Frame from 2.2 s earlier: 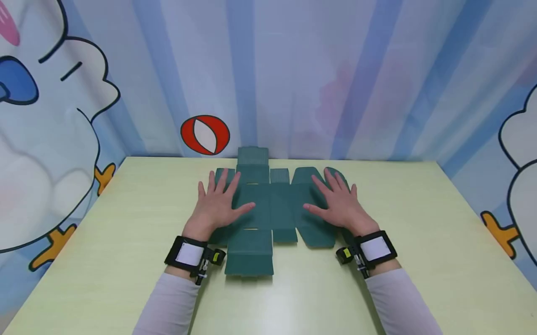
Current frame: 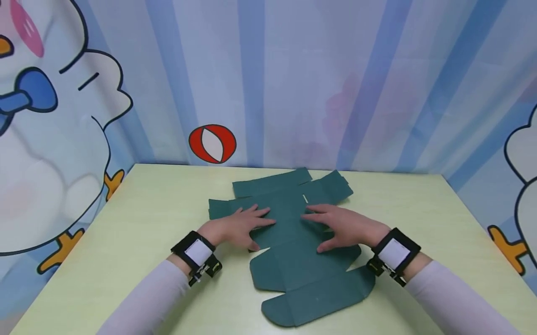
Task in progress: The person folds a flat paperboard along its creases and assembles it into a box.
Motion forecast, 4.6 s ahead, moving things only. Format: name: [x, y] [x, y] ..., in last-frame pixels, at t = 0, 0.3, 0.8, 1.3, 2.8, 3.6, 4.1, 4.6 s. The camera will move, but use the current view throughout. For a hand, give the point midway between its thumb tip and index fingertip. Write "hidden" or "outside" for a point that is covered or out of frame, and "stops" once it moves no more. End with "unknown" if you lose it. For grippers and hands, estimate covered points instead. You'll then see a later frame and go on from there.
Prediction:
dark green paperboard box blank: [291, 233] [293, 228] [294, 223] [295, 221] [294, 212] [294, 207] stops
left hand: [268, 230] [267, 221] [286, 235] [288, 243] unknown
right hand: [308, 228] [307, 231] [305, 225] [313, 195] [330, 172] [336, 175] stops

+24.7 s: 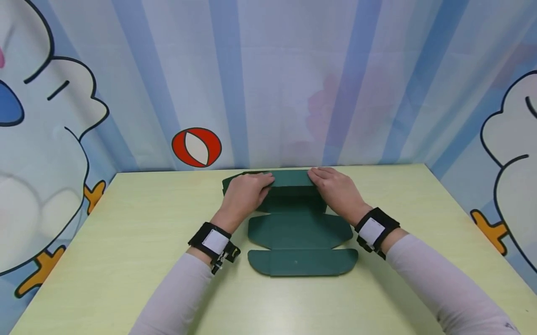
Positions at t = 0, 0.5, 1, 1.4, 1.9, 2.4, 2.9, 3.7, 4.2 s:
right hand: [308, 176] [303, 178] [292, 180] stops

